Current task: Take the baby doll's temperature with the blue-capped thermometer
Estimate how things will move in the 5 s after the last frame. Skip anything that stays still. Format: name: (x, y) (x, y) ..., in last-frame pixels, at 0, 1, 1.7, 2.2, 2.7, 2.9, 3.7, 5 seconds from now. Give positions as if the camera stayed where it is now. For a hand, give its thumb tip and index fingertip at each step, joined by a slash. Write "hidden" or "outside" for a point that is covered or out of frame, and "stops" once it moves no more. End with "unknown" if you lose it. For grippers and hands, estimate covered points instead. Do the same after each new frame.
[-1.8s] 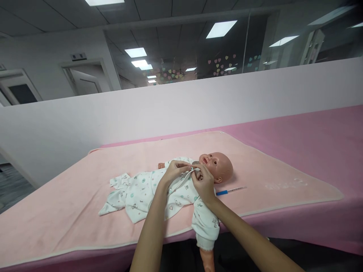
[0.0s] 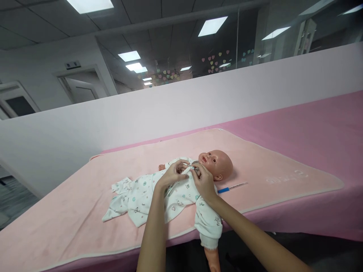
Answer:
left hand: (190, 177)/(191, 165) (183, 182)/(182, 179) (183, 182)/(184, 180) (182, 182)/(183, 181) (183, 183)/(184, 181) (183, 183)/(183, 180) (181, 183)/(183, 183) (175, 187)/(174, 194)
right hand: (193, 170)/(191, 167) (187, 181)/(182, 180) (187, 180)/(184, 181) stops

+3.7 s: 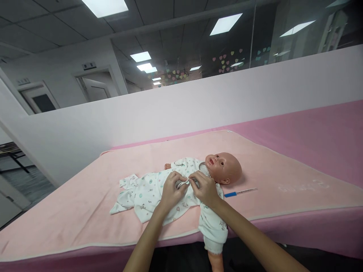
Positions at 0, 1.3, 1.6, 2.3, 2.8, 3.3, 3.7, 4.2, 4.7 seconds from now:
left hand: (187, 183)/(188, 183) (181, 186)/(179, 193) (165, 192)/(164, 200) (174, 193)/(175, 188) (178, 192)/(179, 189) (174, 192)/(176, 187) (170, 191)/(177, 186) (169, 192)/(173, 192) (157, 190)/(159, 191)
right hand: (192, 180)/(190, 181) (191, 178)/(188, 180) (194, 176)/(189, 175) (179, 191)/(172, 187) (180, 188)/(178, 190) (179, 187)/(177, 187) (178, 186)/(177, 188) (178, 187)/(176, 188) (181, 182)/(179, 180)

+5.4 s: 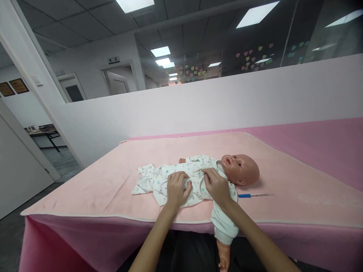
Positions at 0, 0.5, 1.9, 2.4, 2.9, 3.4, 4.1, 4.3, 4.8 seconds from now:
blue-capped thermometer: (254, 195) (254, 195) (203, 167) (231, 145) (236, 140) (229, 144) (216, 165) (234, 139) (241, 180)
left hand: (189, 182)/(190, 180) (187, 179)/(188, 180) (186, 177)/(187, 179) (186, 178)/(187, 179) (186, 177)/(187, 179) (186, 177)/(187, 179) (186, 177)/(187, 179) (186, 178)/(187, 180) (173, 174)/(173, 171)
right hand: (208, 176)/(202, 174) (272, 201)/(268, 192) (212, 149)/(228, 157) (221, 146)/(238, 155) (226, 146)/(241, 156) (230, 148)/(247, 159) (226, 143)/(243, 157) (223, 142)/(238, 157) (251, 161)/(267, 176)

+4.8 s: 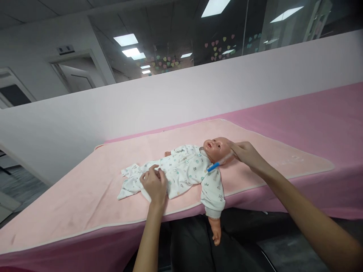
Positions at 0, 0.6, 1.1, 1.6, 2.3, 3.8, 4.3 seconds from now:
blue-capped thermometer: (220, 162) (236, 170) stops
left hand: (158, 171)/(158, 168) (197, 157)/(200, 156) (197, 157)/(198, 156) (196, 153)/(197, 155) (189, 160)/(188, 157) (177, 171)/(179, 166) (174, 176)/(177, 175)
right hand: (226, 143)/(240, 154) (247, 153)/(250, 162) (201, 157)/(195, 149) (202, 157)/(196, 149) (200, 156)/(195, 153) (191, 163)/(185, 161) (177, 175)/(174, 172)

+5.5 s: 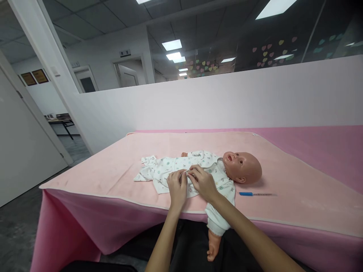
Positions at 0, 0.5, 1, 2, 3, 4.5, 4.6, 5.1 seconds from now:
blue-capped thermometer: (256, 194) (256, 194) (256, 194) (236, 152) hidden hidden hidden hidden
left hand: (185, 173)/(188, 173) (187, 174)/(190, 172) (179, 173)/(183, 169) (198, 147)/(198, 150) (209, 147)/(202, 147) (202, 150)/(195, 155) stops
right hand: (190, 174)/(188, 175) (191, 173)/(189, 172) (239, 177)/(238, 175) (252, 154)/(247, 153) (211, 149)/(210, 145) unknown

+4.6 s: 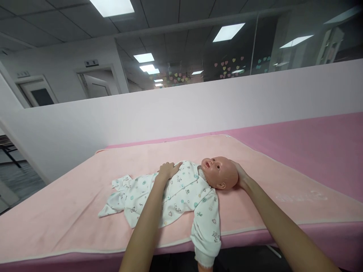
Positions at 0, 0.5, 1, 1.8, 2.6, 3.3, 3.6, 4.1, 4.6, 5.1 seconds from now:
right hand: (222, 160)/(213, 163) (222, 161)/(214, 163) (225, 161)/(216, 162) (229, 158)/(219, 161) (229, 156)/(220, 161) (230, 157)/(225, 159) (228, 157)/(218, 161) (228, 157)/(221, 161) (227, 157)/(223, 160) (229, 156)/(223, 158)

